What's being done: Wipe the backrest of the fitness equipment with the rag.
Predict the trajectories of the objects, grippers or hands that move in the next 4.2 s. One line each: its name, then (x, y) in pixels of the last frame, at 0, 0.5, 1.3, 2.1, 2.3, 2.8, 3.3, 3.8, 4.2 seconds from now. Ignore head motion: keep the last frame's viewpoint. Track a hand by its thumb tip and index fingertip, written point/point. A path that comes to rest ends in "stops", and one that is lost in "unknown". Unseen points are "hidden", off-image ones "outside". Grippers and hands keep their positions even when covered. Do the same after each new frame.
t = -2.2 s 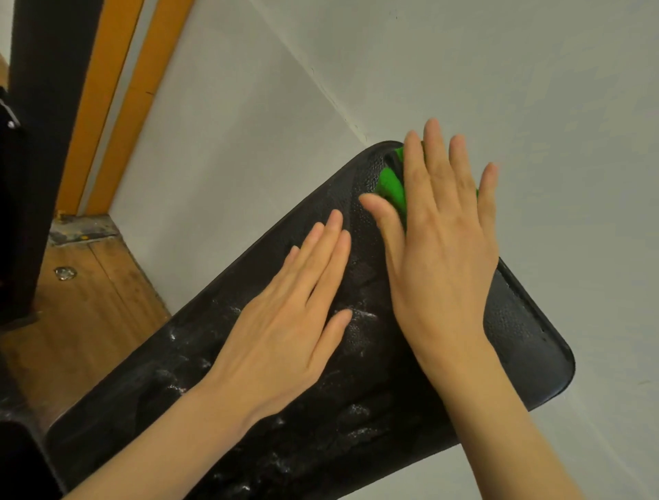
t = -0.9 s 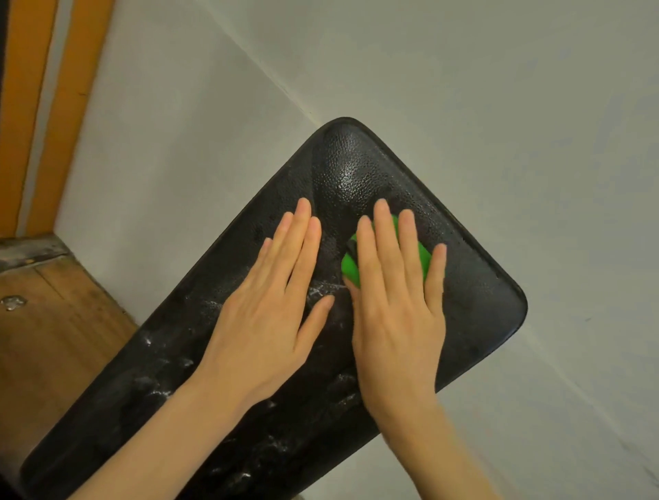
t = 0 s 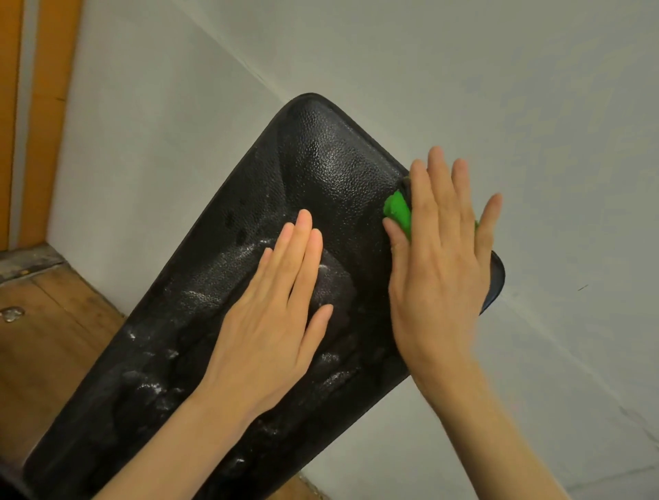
green rag: (417, 213) (393, 280) (426, 270) (464, 268) (412, 329) (422, 286) (355, 331) (388, 239) (365, 234)
left hand: (326, 298)/(309, 228) (337, 308)/(309, 230) (346, 336)/(325, 266) (345, 335)/(325, 265) (344, 334)/(324, 264) (313, 332)/(285, 267) (313, 335)/(287, 270) (311, 333)/(284, 268) (280, 326)/(255, 268)
right hand: (396, 211)/(429, 164) (366, 284)/(391, 237) (414, 262)/(438, 217) (454, 270)/(489, 228) (390, 325)/(408, 288) (399, 285)/(426, 244) (332, 332)/(340, 285) (375, 240)/(397, 193) (352, 238)/(373, 191)

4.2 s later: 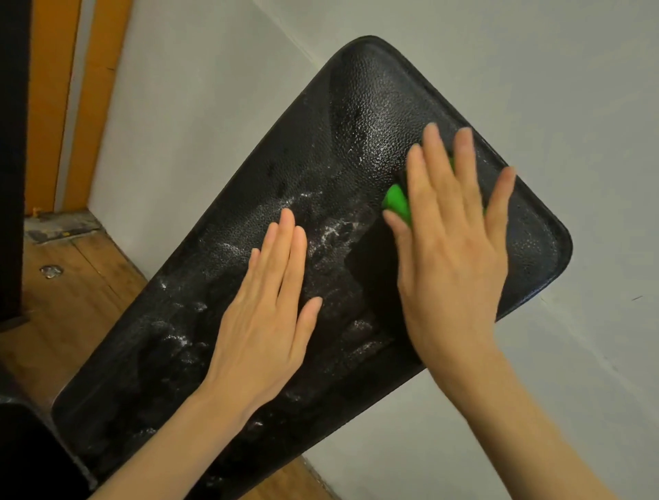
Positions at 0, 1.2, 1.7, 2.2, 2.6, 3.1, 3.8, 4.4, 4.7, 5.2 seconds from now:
green rag: (418, 194) (333, 227) (350, 210) (323, 166) (304, 141) (297, 133) (300, 72) (344, 129) (255, 168) (281, 126)
left hand: (314, 289)/(294, 225) (300, 289)/(270, 225) (300, 290)/(272, 225) (299, 287)/(270, 222) (298, 287)/(270, 222) (302, 288)/(272, 222) (322, 311)/(274, 226) (270, 302)/(216, 236) stops
right hand: (403, 196)/(433, 146) (304, 233)/(305, 187) (329, 229)/(328, 188) (300, 184)/(292, 142) (281, 160)/(278, 121) (277, 158)/(276, 121) (289, 96)/(296, 67) (323, 151)/(329, 100) (249, 188)/(242, 144) (266, 143)/(275, 104)

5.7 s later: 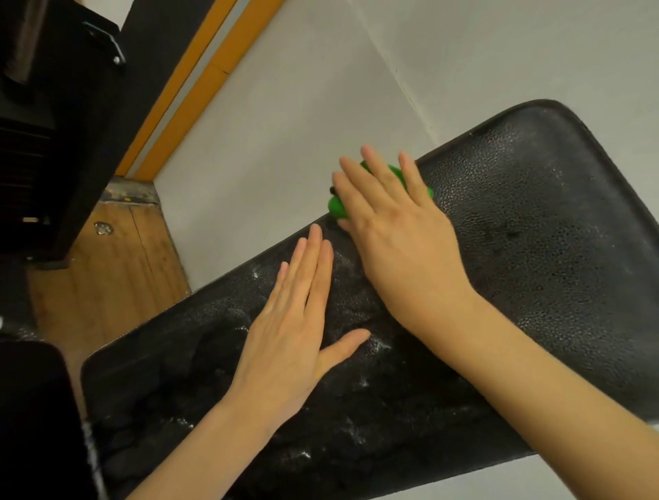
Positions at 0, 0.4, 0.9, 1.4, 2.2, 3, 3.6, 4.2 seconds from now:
green rag: (375, 194) (379, 222) (395, 295) (372, 278) (437, 293) (468, 315) (427, 355) (424, 380)
left hand: (367, 325)/(327, 241) (358, 340)/(323, 268) (359, 345)/(324, 269) (362, 344)/(324, 267) (362, 345)/(324, 266) (365, 390)/(326, 312) (364, 391)/(325, 312) (363, 431)/(329, 347)
right hand: (353, 213)/(351, 172) (360, 237)/(359, 188) (373, 311)/(365, 255) (366, 295)/(358, 238) (418, 307)/(424, 254) (438, 329)/(446, 279) (404, 367)/(403, 319) (399, 396)/(404, 346)

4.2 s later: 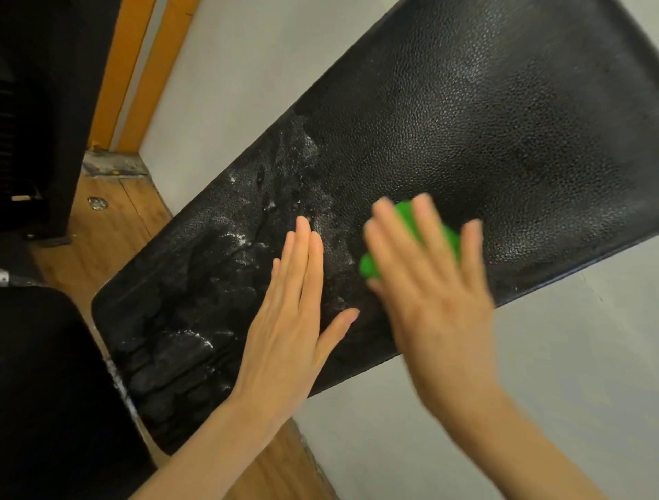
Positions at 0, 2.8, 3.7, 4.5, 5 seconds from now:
green rag: (407, 244) (364, 269) (381, 199) (332, 167) (281, 202)
left hand: (355, 305)/(314, 235) (318, 339)/(302, 259) (277, 336)/(253, 233) (270, 312)/(239, 214) (270, 302)/(237, 210)
right hand: (385, 266)/(383, 214) (341, 277)/(362, 226) (364, 215)/(380, 176) (317, 182)/(327, 143) (277, 222)/(279, 181)

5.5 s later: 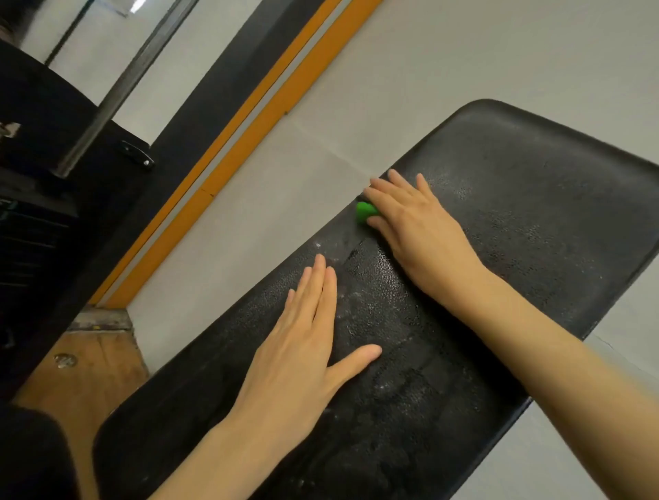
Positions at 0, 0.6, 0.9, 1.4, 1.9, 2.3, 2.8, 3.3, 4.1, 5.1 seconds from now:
green rag: (379, 206) (354, 206) (321, 211) (336, 234) (360, 260) (346, 257) (320, 242) (309, 262) (319, 298) (368, 296)
left hand: (385, 348)/(336, 249) (385, 344)/(334, 246) (382, 340)/(332, 247) (384, 343)/(334, 249) (362, 355)/(308, 264) (360, 360)/(302, 270) (342, 386)/(285, 291) (339, 391)/(284, 295) (337, 403)/(287, 303) (328, 452)/(335, 377)
right hand: (373, 219)/(371, 198) (348, 221)/(344, 191) (314, 213)/(317, 193) (329, 246)/(324, 215) (352, 278)/(345, 241) (336, 265)/(325, 227) (298, 269)/(299, 232) (311, 274)/(305, 248) (304, 327)/(306, 295) (347, 324)/(347, 283)

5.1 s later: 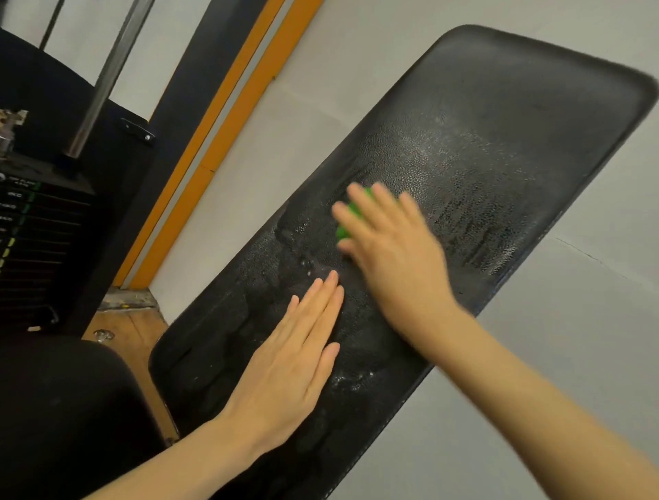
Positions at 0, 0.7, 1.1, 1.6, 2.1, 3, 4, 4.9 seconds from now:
green rag: (362, 216) (398, 212) (380, 270) (420, 251) (415, 275) (449, 296) (374, 386) (347, 303)
left hand: (339, 337)/(339, 282) (342, 345)/(350, 291) (350, 358)/(359, 301) (350, 364)/(361, 311) (348, 369)/(364, 319) (345, 407)/(364, 335) (322, 413)/(307, 317) (308, 406)/(285, 310)
right hand: (346, 241)/(343, 209) (381, 234)/(377, 203) (363, 290)/(359, 254) (406, 271)/(404, 234) (402, 297)/(406, 258) (437, 306)/(444, 263) (355, 408)/(356, 359) (336, 315)/(344, 280)

